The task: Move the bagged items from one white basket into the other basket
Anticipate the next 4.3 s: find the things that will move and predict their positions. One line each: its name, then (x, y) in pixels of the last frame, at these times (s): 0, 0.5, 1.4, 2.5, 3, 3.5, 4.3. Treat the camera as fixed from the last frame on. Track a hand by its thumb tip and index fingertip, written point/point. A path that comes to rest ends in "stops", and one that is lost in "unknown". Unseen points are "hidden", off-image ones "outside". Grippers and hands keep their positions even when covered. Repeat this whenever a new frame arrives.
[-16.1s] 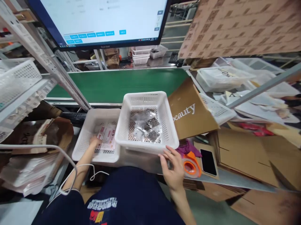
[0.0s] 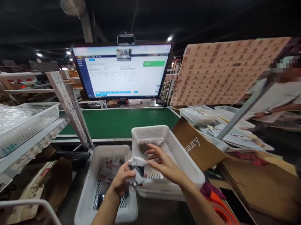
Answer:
bunch of small bags with white labels: (137, 171) (117, 171) (155, 163) stops
clear bag with black square item: hidden (159, 136) (152, 142) stops
left hand: (137, 171)/(138, 163) (118, 163)/(119, 161) (132, 172)/(130, 157) (138, 156)/(135, 141) unknown
right hand: (149, 155)/(149, 142) (163, 143)/(171, 132) (172, 177)/(173, 165) (177, 189)/(175, 179) (198, 195)/(195, 188) (193, 194)/(190, 187) (206, 203)/(203, 197)

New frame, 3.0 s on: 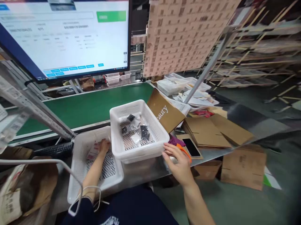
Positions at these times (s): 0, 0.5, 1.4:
right hand: (164, 153)/(162, 148) (162, 153)/(160, 148) (171, 156)/(169, 152)

